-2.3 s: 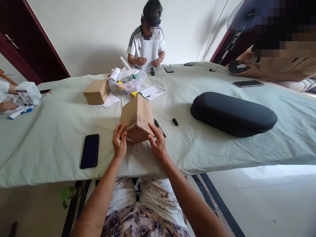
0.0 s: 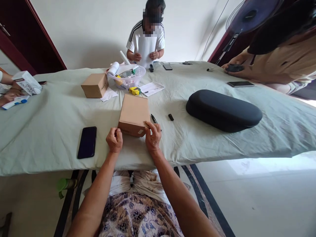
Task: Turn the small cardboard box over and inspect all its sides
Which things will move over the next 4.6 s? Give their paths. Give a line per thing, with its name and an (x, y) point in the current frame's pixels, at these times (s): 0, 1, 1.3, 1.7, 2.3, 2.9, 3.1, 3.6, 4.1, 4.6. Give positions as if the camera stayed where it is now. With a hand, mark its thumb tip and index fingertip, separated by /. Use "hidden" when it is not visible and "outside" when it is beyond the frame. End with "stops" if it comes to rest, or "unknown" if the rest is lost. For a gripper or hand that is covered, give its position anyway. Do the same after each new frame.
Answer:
black marker pen: (155, 122) (155, 122) (155, 122) (155, 122) (155, 122) (156, 124) (156, 123) (168, 119) stops
left hand: (119, 129)/(120, 132) (129, 130)/(121, 120) (120, 127)/(112, 119) (129, 132)/(120, 121) (121, 131)/(119, 122) (113, 127)/(110, 120) (114, 127)/(110, 119) (115, 128)/(112, 121) (120, 128)/(115, 120) (123, 129)/(119, 127)
right hand: (147, 127)/(145, 123) (149, 127)/(147, 123) (141, 132)/(140, 125) (131, 136)/(127, 128) (138, 120)/(141, 114) (156, 125)/(153, 126) (154, 127)/(153, 126) (162, 127)/(165, 123) (147, 131)/(151, 123) (150, 132)/(151, 126)

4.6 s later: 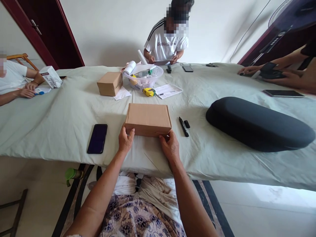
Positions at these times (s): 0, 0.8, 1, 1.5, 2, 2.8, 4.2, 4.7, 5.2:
taped cardboard box with scribbled corner: (148, 120) (148, 120) (149, 120) (149, 119) (148, 120) (148, 120) (157, 117) (157, 118) (156, 125)
left hand: (133, 129)/(130, 126) (135, 130)/(129, 123) (135, 129)/(128, 123) (140, 127)/(126, 115) (146, 126)/(134, 118) (141, 127)/(132, 118) (148, 113)/(149, 104) (146, 122)/(148, 112) (134, 134)/(139, 123)
right hand: (161, 136)/(163, 130) (160, 134)/(163, 129) (161, 133)/(164, 129) (155, 130)/(174, 120) (160, 127)/(167, 120) (167, 132)/(166, 126) (169, 119)/(165, 117) (172, 128)/(165, 122) (169, 135)/(175, 113)

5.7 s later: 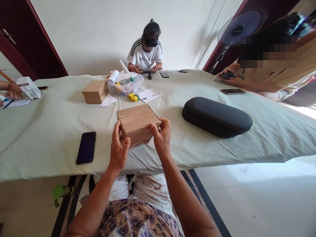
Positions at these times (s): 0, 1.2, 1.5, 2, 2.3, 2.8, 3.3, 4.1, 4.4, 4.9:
taped cardboard box with scribbled corner: (138, 124) (138, 119) (136, 119) (135, 118) (133, 117) (131, 115) (131, 119) (129, 116) (133, 116) (133, 114)
left hand: (126, 137)/(117, 121) (134, 119)/(124, 112) (131, 118)/(124, 112) (128, 115)/(121, 110) (126, 115)/(119, 110) (107, 120)/(107, 114) (109, 127)/(112, 120) (107, 126)/(114, 121) (110, 125)/(117, 123) (112, 126)/(117, 124)
right hand: (151, 123)/(157, 120) (148, 117)/(150, 111) (153, 115)/(148, 111) (150, 120)/(148, 110) (146, 127)/(144, 119) (149, 130)/(149, 122) (146, 130)/(149, 121) (144, 133)/(147, 123) (148, 131)/(148, 123) (148, 131)/(149, 122)

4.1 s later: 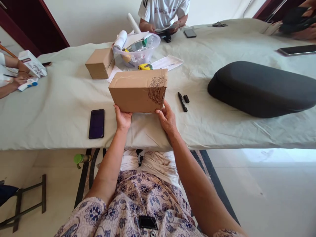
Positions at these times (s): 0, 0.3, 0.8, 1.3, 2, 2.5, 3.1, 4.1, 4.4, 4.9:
taped cardboard box with scribbled corner: (138, 91) (143, 90) (143, 89) (147, 89) (147, 88) (142, 93) (152, 98) (151, 104) (148, 104) (147, 94)
left hand: (113, 103)/(122, 98) (117, 103)/(125, 100) (119, 104)/(125, 101) (122, 104)/(126, 103) (123, 104)/(124, 102) (111, 104)/(119, 100) (124, 104)/(126, 99) (125, 116)/(123, 104) (128, 116)/(123, 109) (126, 115)/(122, 107)
right hand: (156, 110)/(160, 99) (160, 108)/(162, 99) (161, 108)/(162, 98) (164, 106)/(164, 97) (166, 106)/(168, 96) (160, 109)/(163, 101) (176, 110)/(168, 101) (176, 109)/(171, 103) (176, 110)/(169, 100) (165, 109)/(170, 99)

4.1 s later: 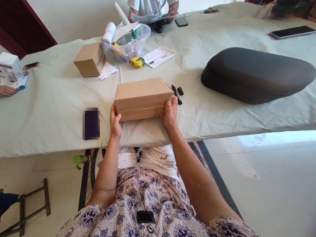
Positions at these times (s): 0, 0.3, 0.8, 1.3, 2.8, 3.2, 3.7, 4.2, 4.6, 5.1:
taped cardboard box with scribbled corner: (144, 99) (141, 100) (140, 90) (140, 96) stops
left hand: (119, 114)/(116, 102) (123, 114)/(117, 107) (120, 113)/(115, 105) (140, 114)/(114, 103) (129, 112)/(116, 107) (126, 112)/(119, 110) (125, 113)/(122, 112) (121, 95)/(105, 84) (142, 95)/(127, 88) (134, 95)/(126, 88)
right hand: (169, 103)/(165, 97) (170, 104)/(163, 95) (159, 104)/(163, 93) (143, 114)/(165, 92) (159, 103)/(163, 103) (158, 104)/(162, 104) (158, 106)/(162, 107) (165, 97)/(173, 89) (146, 93)/(160, 83) (161, 91)/(160, 81)

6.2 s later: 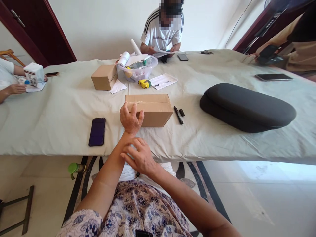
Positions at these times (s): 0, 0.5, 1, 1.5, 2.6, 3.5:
taped cardboard box with scribbled corner: (148, 110) (148, 108) (146, 109) (149, 108) (156, 106) (151, 107)
left hand: (142, 109)/(135, 103) (143, 109)/(135, 103) (143, 109)/(135, 103) (144, 109)/(135, 103) (129, 120)/(133, 117) (152, 112)/(146, 102)
right hand: (119, 159)/(120, 157) (119, 169)/(121, 163) (157, 110)/(169, 99) (165, 110)/(171, 100) (168, 109)/(167, 104) (164, 110)/(163, 106)

